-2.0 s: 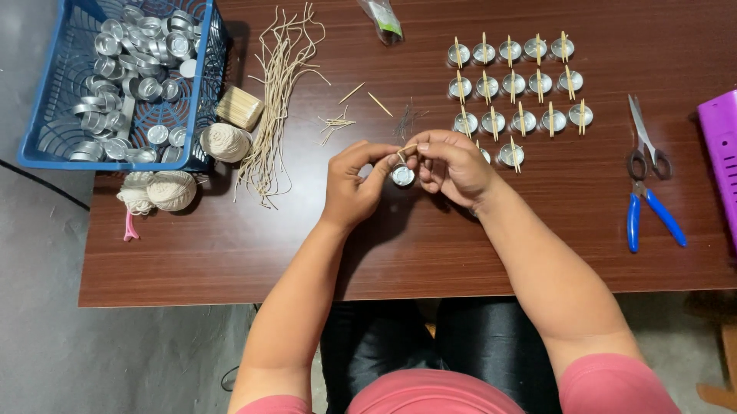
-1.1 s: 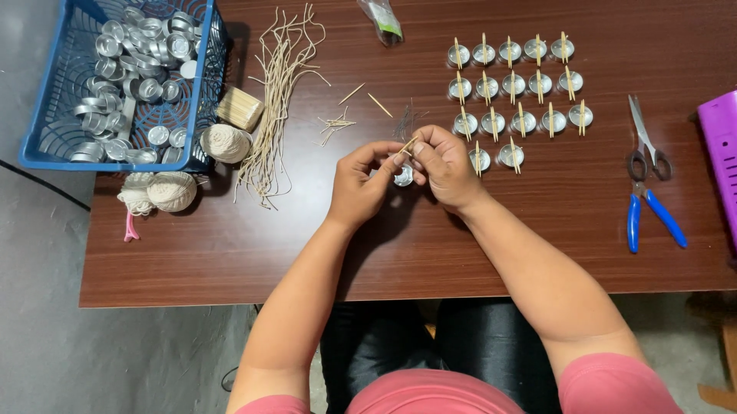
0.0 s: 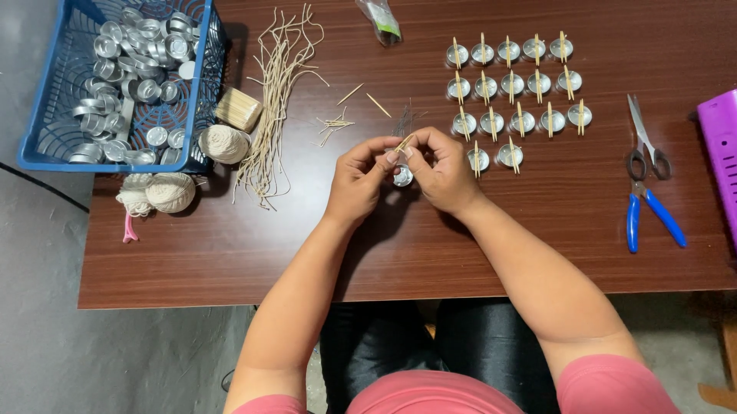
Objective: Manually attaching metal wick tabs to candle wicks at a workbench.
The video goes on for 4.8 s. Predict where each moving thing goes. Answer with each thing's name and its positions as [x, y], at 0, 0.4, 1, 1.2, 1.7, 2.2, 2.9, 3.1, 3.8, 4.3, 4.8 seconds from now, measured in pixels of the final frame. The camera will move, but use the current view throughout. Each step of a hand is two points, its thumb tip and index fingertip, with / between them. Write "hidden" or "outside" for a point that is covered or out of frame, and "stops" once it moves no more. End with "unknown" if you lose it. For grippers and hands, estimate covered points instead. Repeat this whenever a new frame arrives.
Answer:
left hand: [398, 152]/[401, 138] [391, 150]/[396, 141] [390, 158]/[398, 147] [393, 162]/[400, 146] [388, 153]/[383, 146] [397, 158]/[393, 154] [398, 154]/[397, 152] [400, 155]/[399, 155] stops
right hand: [404, 147]/[404, 151] [403, 143]/[402, 147] [405, 153]/[404, 141] [408, 154]/[408, 147] [408, 150]/[405, 134] [405, 146]/[404, 144] [405, 146]/[410, 148] [405, 145]/[411, 148] [407, 148]/[416, 143] [408, 145]/[408, 141] [405, 147]/[404, 148]

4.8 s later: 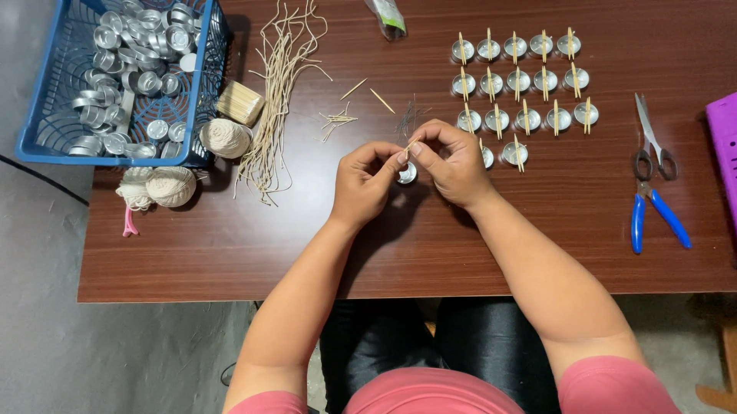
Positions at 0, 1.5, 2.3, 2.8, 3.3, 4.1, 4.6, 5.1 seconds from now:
small aluminum tealight cup: [407, 173] [407, 173] [407, 173] [407, 173] [407, 173] [402, 170] [397, 161] [395, 160]
pair of wooden sticks with wick: [408, 149] [414, 156] [410, 157] [406, 167] [406, 172] [407, 169] [397, 161] [396, 159]
left hand: [405, 152]/[406, 152] [411, 163]/[411, 164] [407, 163]/[408, 164] [394, 174]/[393, 172] [392, 180]/[391, 175] [406, 194]/[401, 145] [404, 174]/[390, 129] [407, 170]/[386, 127]
right hand: [410, 143]/[410, 144] [412, 163]/[412, 162] [421, 153]/[413, 144] [418, 162]/[414, 158] [418, 163]/[414, 162] [428, 160]/[417, 148] [424, 160]/[421, 133] [410, 164]/[412, 136]

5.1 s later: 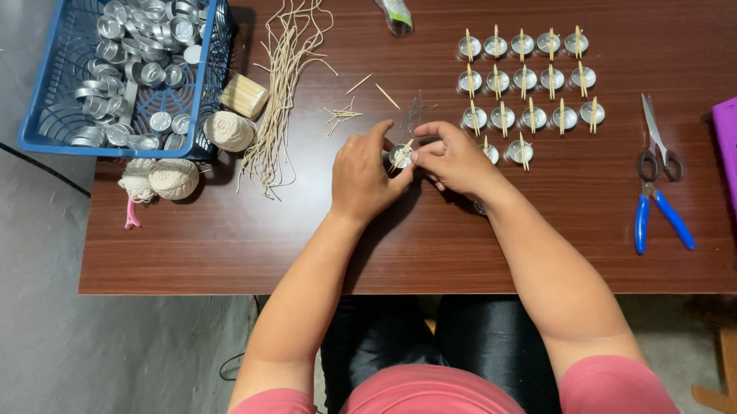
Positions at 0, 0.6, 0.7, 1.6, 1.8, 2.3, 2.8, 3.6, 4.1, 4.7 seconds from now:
small aluminum tealight cup: [401, 156] [437, 125] [461, 123] [566, 157] [564, 157] [555, 150] stops
pair of wooden sticks with wick: [401, 155] [437, 125] [461, 123] [567, 159] [567, 159] [558, 153] [552, 152] stops
small aluminum tealight cup: [480, 207] [480, 207] [480, 207] [480, 207] [480, 207] [480, 207] [480, 207] [429, 217] [401, 206] [401, 206]
left hand: [412, 167]/[392, 123] [422, 174]/[385, 114] [422, 173]/[387, 115] [425, 176]/[394, 122] [426, 176]/[395, 121] [426, 177]/[397, 122] [422, 173]/[398, 122] [384, 157]/[386, 147] [343, 131]/[333, 112] [345, 130]/[334, 111]
right hand: [415, 160]/[417, 133] [454, 128]/[459, 109] [476, 124]/[482, 107] [583, 149]/[572, 154] [581, 150]/[571, 155] [570, 143]/[565, 146] [570, 146]/[567, 149] [427, 234]/[424, 205] [441, 135]/[444, 119] [441, 141]/[442, 138]

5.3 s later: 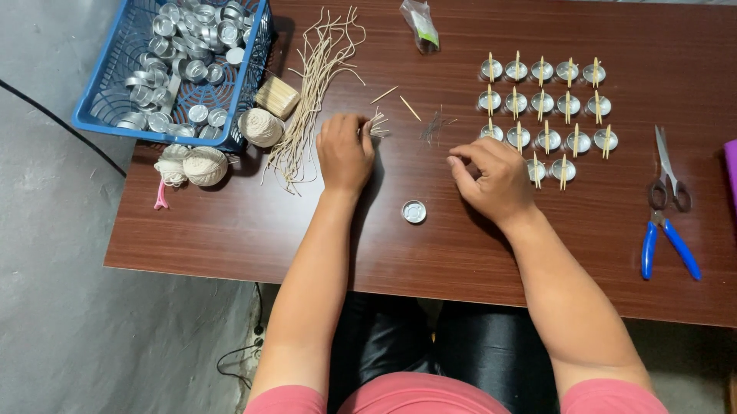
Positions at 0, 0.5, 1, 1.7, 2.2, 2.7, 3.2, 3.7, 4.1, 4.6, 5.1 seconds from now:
wooden toothpick: [383, 94] [383, 94] [383, 94] [383, 94] [400, 98] [414, 101] [412, 108] [410, 115] [379, 115] [413, 138] [420, 154]
wooden toothpick: [410, 108] [410, 108] [410, 108] [410, 108] [410, 108] [410, 108] [414, 111] [418, 114] [381, 120] [417, 139] hidden
short cream wick piece: hidden [434, 159] [435, 153] [444, 151] [453, 147] [461, 140] [464, 137] [452, 146] [445, 155] [476, 133] [447, 152]
left hand: [368, 125]/[364, 126] [433, 162]/[434, 160] [428, 156]/[430, 158] [380, 140]/[373, 129] [380, 88]/[379, 91] [413, 96]/[417, 91] [406, 99]/[405, 99] [411, 124]/[423, 118] [372, 123]/[378, 118] [416, 144]/[423, 139] [440, 153]/[445, 149]
right hand: [452, 159]/[451, 156] [442, 159]/[439, 155] [444, 153]/[438, 153] [455, 149]/[451, 151] [463, 145]/[461, 148] [472, 141]/[469, 145] [476, 135]/[471, 138] [461, 145]/[459, 147] [453, 153]/[453, 153] [489, 134]/[480, 138] [453, 150]/[452, 154]

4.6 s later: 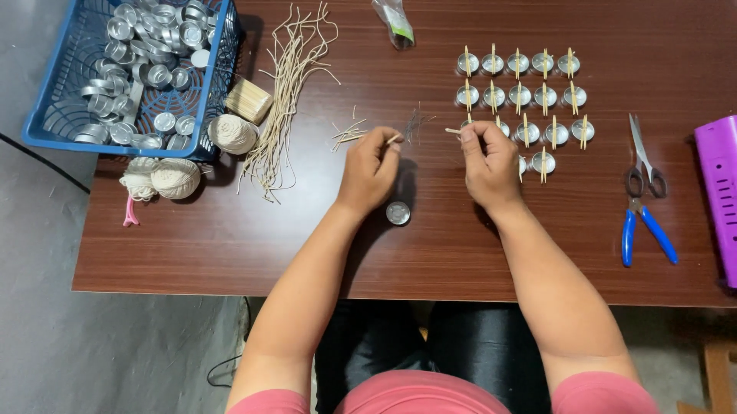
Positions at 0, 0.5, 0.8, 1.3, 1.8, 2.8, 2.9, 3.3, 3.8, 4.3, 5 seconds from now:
wooden toothpick: [391, 139] [400, 155] [398, 154] [343, 132] [358, 135] [345, 117] [344, 119] [358, 127] [377, 138] [417, 158] [414, 168]
wooden toothpick: [395, 140] hidden hidden hidden hidden hidden [365, 139] [373, 152] [384, 141] [418, 159] [415, 169]
short cream wick piece: [455, 131] [426, 152] [424, 154] [444, 137] [442, 139] [401, 161] [401, 160] [414, 147] [423, 143] [423, 150] [413, 172]
short cream wick piece: hidden [412, 152] [413, 154] hidden hidden [402, 165] [405, 165] [405, 165] [405, 165] hidden hidden
left hand: [395, 145]/[402, 140] [420, 153]/[425, 149] [419, 155]/[419, 153] [343, 140]/[341, 131] [344, 139]/[343, 139] [341, 125]/[336, 125] [341, 128]/[337, 123] [361, 156]/[367, 137] [377, 142]/[372, 140] [414, 171]/[424, 159] [412, 189]/[417, 154]
right hand: [467, 132]/[459, 136] [433, 151]/[431, 155] [427, 155]/[426, 155] [452, 138]/[450, 141] [450, 141]/[447, 143] [411, 163]/[407, 159] [411, 162]/[407, 159] [426, 148]/[422, 149] [434, 145]/[430, 146] [433, 146]/[427, 147] [418, 163]/[414, 166]

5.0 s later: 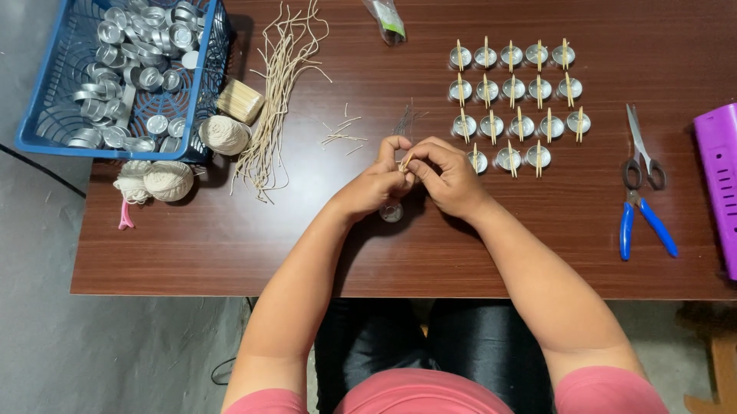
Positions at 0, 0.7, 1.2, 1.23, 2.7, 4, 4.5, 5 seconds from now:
wooden toothpick: [403, 163] [399, 167] [400, 167] [400, 167] [420, 149] [415, 153] stops
wooden toothpick: [407, 164] [403, 169] [404, 168] [403, 168] [423, 149] [420, 152] stops
left hand: [404, 185]/[409, 150] [415, 200]/[409, 155] [412, 201]/[410, 156] [412, 201]/[411, 156] [421, 164]/[423, 162] stops
right hand: [408, 159]/[405, 161] [405, 164]/[400, 165] [400, 170]/[401, 166] [400, 170]/[401, 166] [416, 155]/[415, 158] [418, 153]/[419, 156] [418, 153]/[420, 136] [415, 155]/[417, 139]

